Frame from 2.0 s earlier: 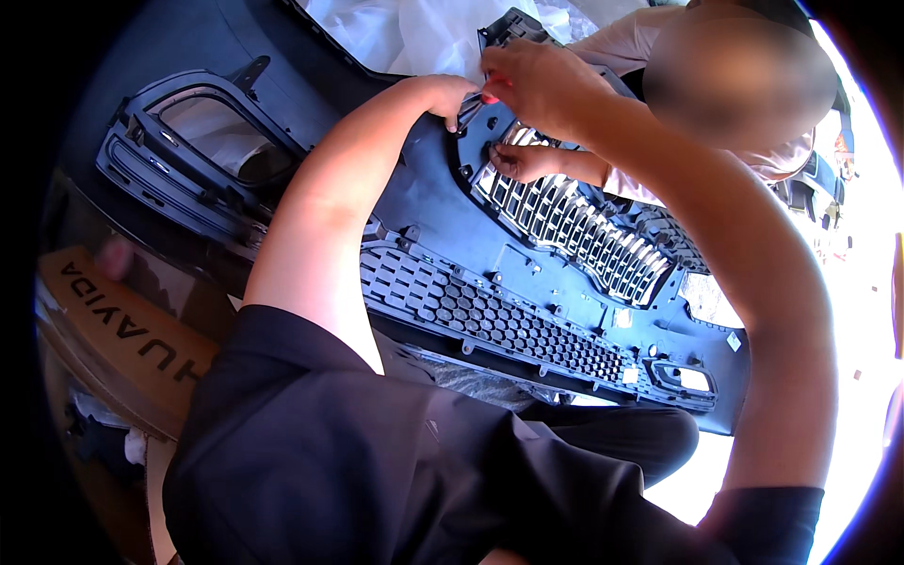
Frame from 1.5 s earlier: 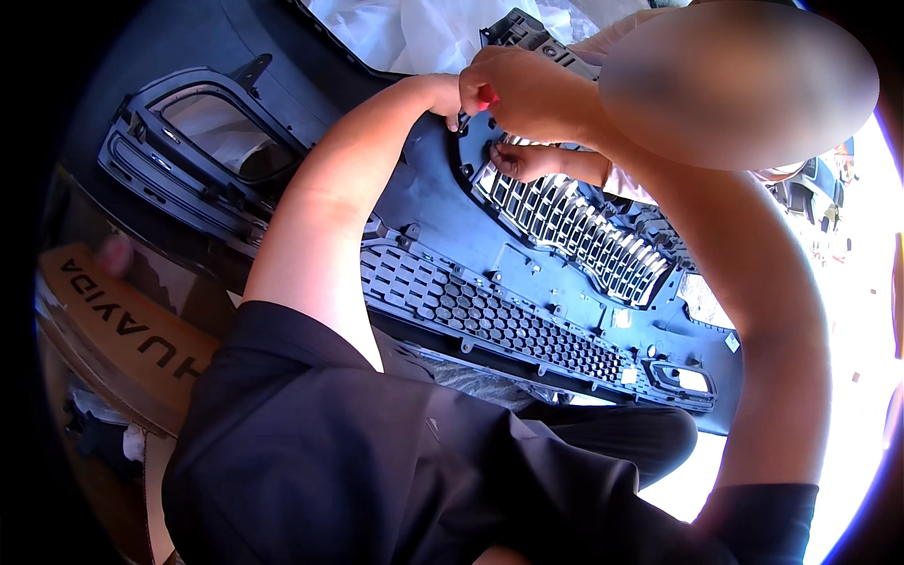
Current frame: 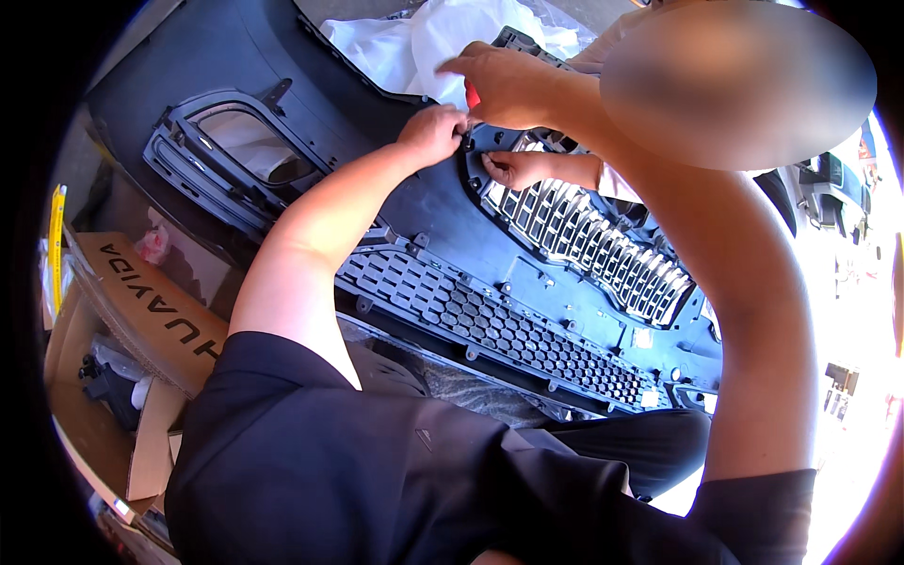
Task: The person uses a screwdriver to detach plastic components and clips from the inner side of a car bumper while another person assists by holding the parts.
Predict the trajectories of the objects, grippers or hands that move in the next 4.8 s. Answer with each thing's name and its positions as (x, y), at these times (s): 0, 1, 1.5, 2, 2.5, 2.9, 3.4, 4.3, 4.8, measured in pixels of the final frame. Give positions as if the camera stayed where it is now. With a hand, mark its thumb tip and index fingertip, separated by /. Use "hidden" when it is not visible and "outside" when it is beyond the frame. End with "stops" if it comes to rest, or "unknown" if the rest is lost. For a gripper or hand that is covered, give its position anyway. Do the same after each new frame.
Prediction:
red-handled screwdriver: (472, 100) (484, 117) (485, 123) (550, 148) (626, 260) (631, 276) (615, 282) (605, 276) (605, 272)
left hand: (457, 136)/(461, 124) (465, 146)/(459, 143) (466, 143)/(457, 142) (460, 144)/(454, 142) (439, 130)/(434, 132) (423, 125)/(422, 126) (440, 129)/(440, 133) (442, 131)/(442, 132) (450, 136)/(449, 135)
right hand: (472, 105)/(464, 89) (477, 132)/(467, 99) (499, 151)/(496, 116) (567, 170)/(576, 141) (640, 278)/(646, 257) (648, 293)/(653, 273) (631, 300)/(637, 276) (624, 295)/(631, 271) (622, 289)/(628, 264)

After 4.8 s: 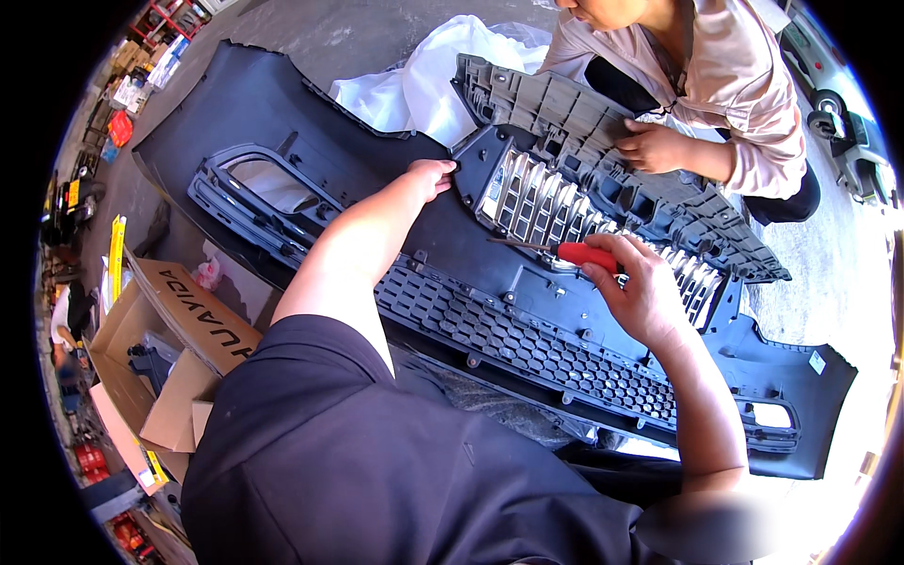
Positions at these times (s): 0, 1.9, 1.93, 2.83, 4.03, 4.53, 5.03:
red-handled screwdriver: (566, 251) (500, 129) (499, 129) (467, 125) (446, 139) (452, 125) (450, 130)
right hand: (588, 267)/(593, 240) (512, 119)/(525, 114) (510, 120)/(524, 115) (468, 113)/(477, 101) (431, 111)/(452, 97) (434, 110)/(453, 94) (429, 117)/(459, 98)

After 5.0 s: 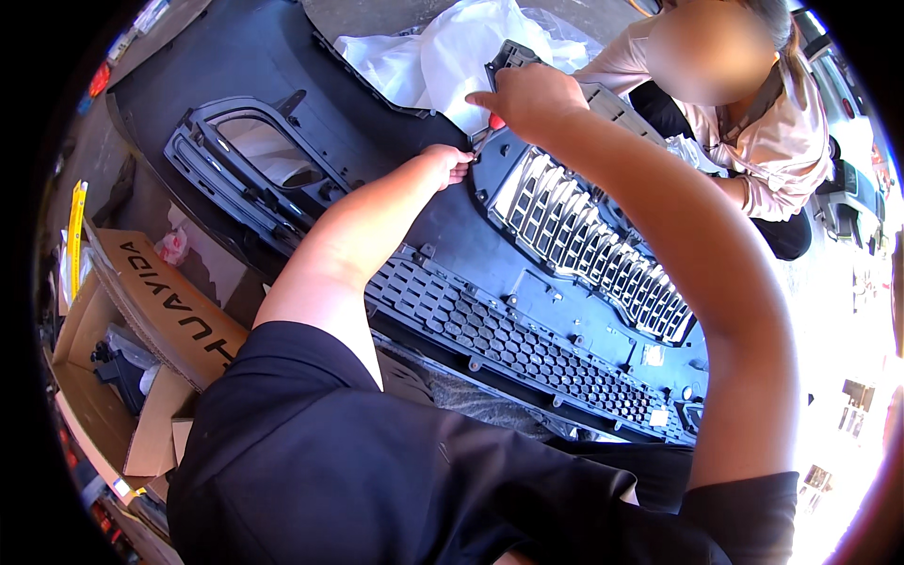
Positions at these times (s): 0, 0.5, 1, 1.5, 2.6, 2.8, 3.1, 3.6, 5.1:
red-handled screwdriver: (494, 123) (500, 115) (495, 118) (479, 125) (506, 117) (503, 123) (499, 119) (513, 121) (534, 105)
left hand: (475, 154)/(475, 159) (477, 153)/(478, 157) (470, 158)/(475, 125) (468, 174)/(470, 146) (475, 174)/(477, 149) (477, 174)/(479, 149) (475, 173)/(475, 149) (476, 174)/(478, 148) (474, 173)/(477, 140)
right hand: (478, 104)/(509, 88) (485, 102)/(502, 88) (495, 113)/(501, 98) (499, 122)/(508, 116) (518, 112)/(521, 103) (509, 119)/(511, 107) (512, 121)/(510, 110) (509, 122)/(521, 125) (537, 120)/(557, 123)

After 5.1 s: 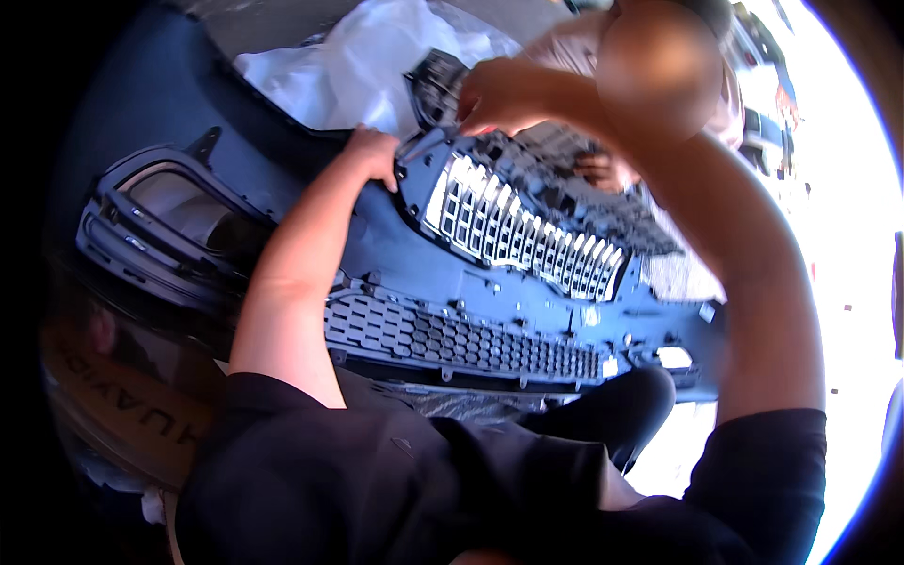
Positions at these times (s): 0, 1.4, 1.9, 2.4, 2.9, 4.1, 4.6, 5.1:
red-handled screwdriver: (463, 119) (667, 309) (670, 304) (669, 301) (667, 300) (661, 318) (666, 289) (655, 296)
left hand: (390, 188)/(386, 153) (528, 323)/(526, 313) (562, 343)/(561, 325) (565, 302)/(557, 297) (560, 295)/(552, 291) (559, 295)/(553, 293) stops
right hand: (469, 135)/(486, 133) (671, 306)/(680, 301) (676, 297)/(680, 295) (674, 295)/(678, 292) (671, 292)/(677, 288) (654, 317)/(665, 312) (663, 286)/(666, 292) (654, 296)/(657, 291)

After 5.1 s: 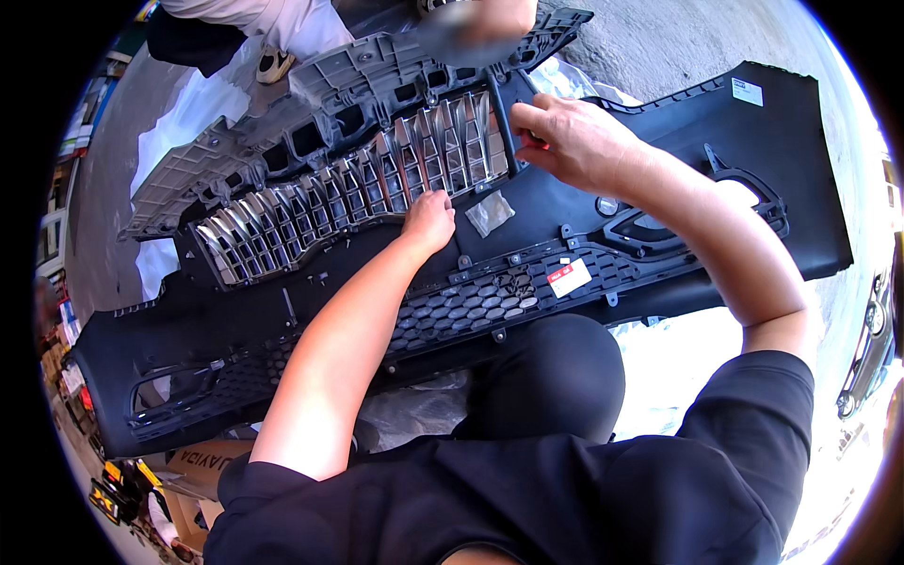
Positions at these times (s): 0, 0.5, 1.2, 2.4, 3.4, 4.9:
red-handled screwdriver: (528, 140) (564, 143) (546, 135) (547, 134) (518, 123) (558, 131)
left hand: (450, 213)/(444, 211) (467, 263)/(448, 233) (466, 289)/(447, 261) stops
right hand: (520, 145)/(531, 127) (567, 141)/(583, 143) (568, 139)/(565, 132) (566, 131)/(569, 120) (506, 82)/(517, 80) (565, 140)/(562, 120)

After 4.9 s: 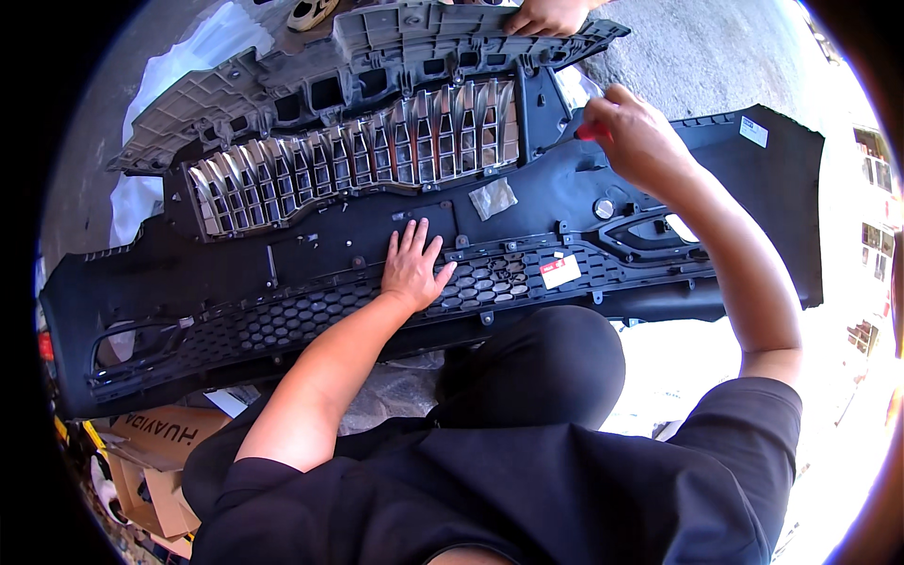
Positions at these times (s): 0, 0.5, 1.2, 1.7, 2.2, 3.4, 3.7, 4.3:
red-handled screwdriver: (585, 133) (582, 132) (572, 137) (496, 97) (323, 227) (425, 221) (435, 211) (420, 195)
right hand: (590, 142)/(590, 123) (588, 129)/(587, 113) (575, 149)/(554, 113) (563, 151)/(561, 149) (537, 152)/(540, 153) (529, 150)/(531, 153) (533, 153)/(535, 156) (533, 168)/(529, 168)

